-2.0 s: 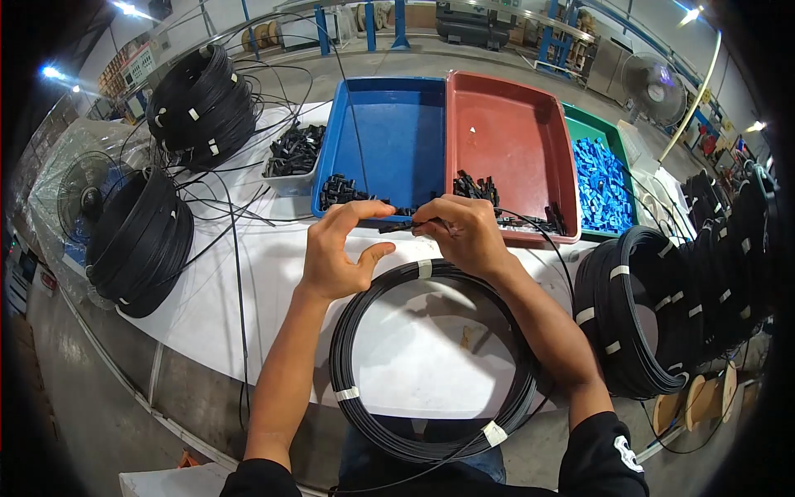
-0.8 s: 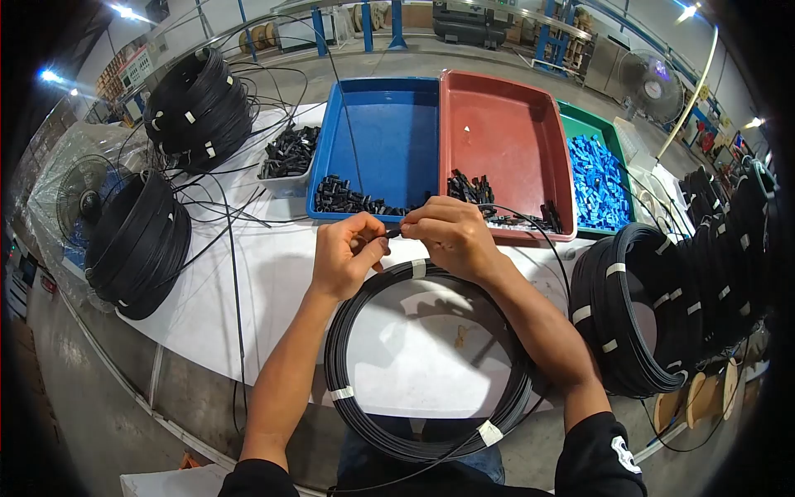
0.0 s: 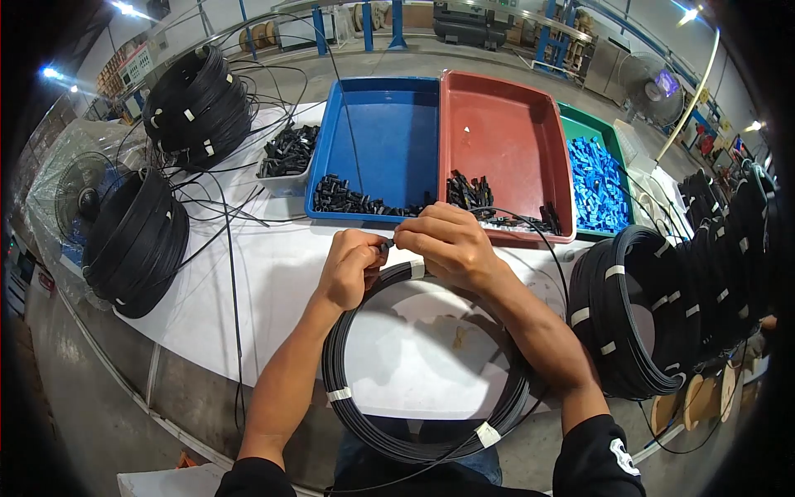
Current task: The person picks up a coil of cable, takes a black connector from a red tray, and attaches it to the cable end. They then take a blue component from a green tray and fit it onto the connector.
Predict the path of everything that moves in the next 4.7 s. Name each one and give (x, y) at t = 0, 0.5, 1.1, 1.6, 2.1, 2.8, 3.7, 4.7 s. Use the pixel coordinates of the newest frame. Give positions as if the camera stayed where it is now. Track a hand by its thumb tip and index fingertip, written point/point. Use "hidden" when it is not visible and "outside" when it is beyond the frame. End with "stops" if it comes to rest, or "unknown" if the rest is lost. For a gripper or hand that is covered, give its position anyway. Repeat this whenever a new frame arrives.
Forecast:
black cable end with connector: (389, 244) (394, 246) (394, 246) (392, 249) (393, 250) (396, 257) (397, 247) (392, 259)
left hand: (371, 252)/(366, 272) (387, 257)/(383, 265) (388, 254)/(382, 269) (380, 255)/(374, 277) (380, 261)/(380, 278) (391, 262)/(384, 269) (383, 259)/(372, 277) (391, 268)/(387, 272)

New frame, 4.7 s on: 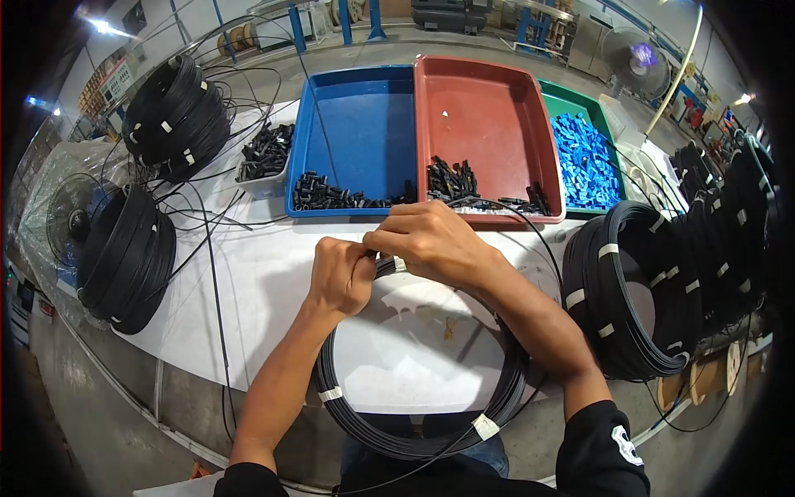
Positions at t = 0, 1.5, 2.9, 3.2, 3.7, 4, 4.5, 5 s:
black cable end with connector: (371, 253) (365, 258) (365, 258) (366, 257) (367, 258) (363, 230) (362, 220) (363, 222)
left hand: (371, 263)/(369, 267) (362, 189)/(366, 188) (467, 207)/(475, 205) (459, 202)/(467, 203) (455, 176)/(458, 167) (405, 157)/(406, 148) (336, 230)/(337, 220) (347, 230)/(347, 221)
right hand: (392, 247)/(380, 243) (386, 264)/(372, 261) (386, 262)/(367, 262) (386, 262)/(367, 261) (391, 264)/(371, 260) (395, 241)/(368, 230) (400, 217)/(376, 212) (402, 219)/(374, 216)

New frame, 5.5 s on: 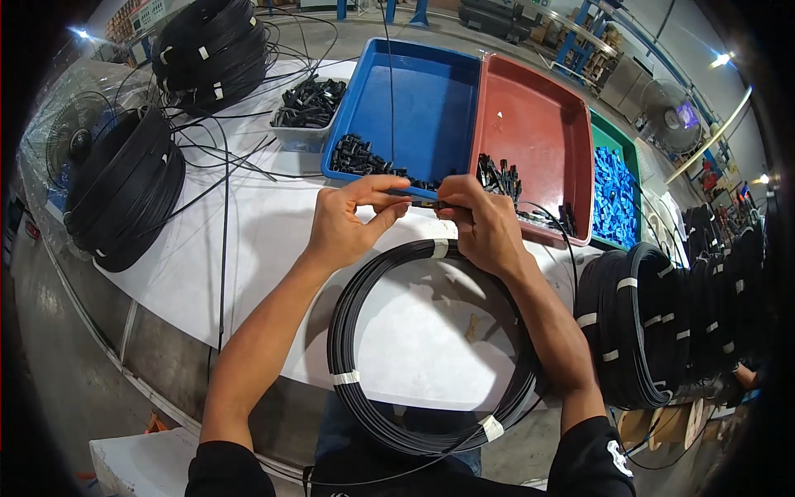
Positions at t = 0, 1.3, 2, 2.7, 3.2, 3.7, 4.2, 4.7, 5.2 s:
black cable end with connector: (426, 204) (416, 213) (419, 232) (422, 226) (425, 222) (423, 222) (422, 214) (420, 209) (417, 208)
small blue connector housing: hidden hidden hidden hidden (621, 138) (384, 189) (382, 187) (381, 202) (388, 206)
left hand: (400, 209)/(403, 185) (391, 210)/(373, 180) (495, 144)/(491, 135) (602, 169)/(611, 169) (617, 144)/(629, 130) (391, 193)/(383, 161) (389, 200)/(390, 181) (396, 206)/(379, 201) (398, 205)/(387, 195)
right hand: (450, 212)/(439, 193) (445, 224)/(444, 205) (434, 243)/(427, 223) (447, 207)/(442, 180) (441, 227)/(437, 215) (440, 229)/(444, 220) (442, 220)/(444, 213) (444, 215)/(438, 208) (457, 232)/(426, 204)

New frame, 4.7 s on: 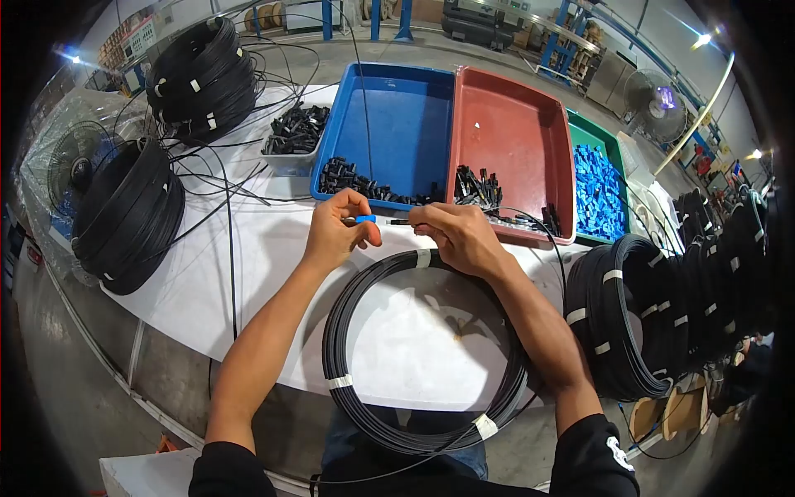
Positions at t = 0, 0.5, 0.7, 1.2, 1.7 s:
small blue connector housing: (365, 219) (369, 222) (369, 222) (367, 222) (377, 232)
left hand: (379, 222)/(364, 218) (376, 220)/(369, 212) (378, 224)/(368, 214) (383, 225)/(367, 215) (394, 239)/(382, 226)
right hand: (422, 226)/(416, 220) (436, 241)/(404, 217) (436, 245)/(407, 221) (430, 231)/(430, 209) (425, 236)/(428, 212)

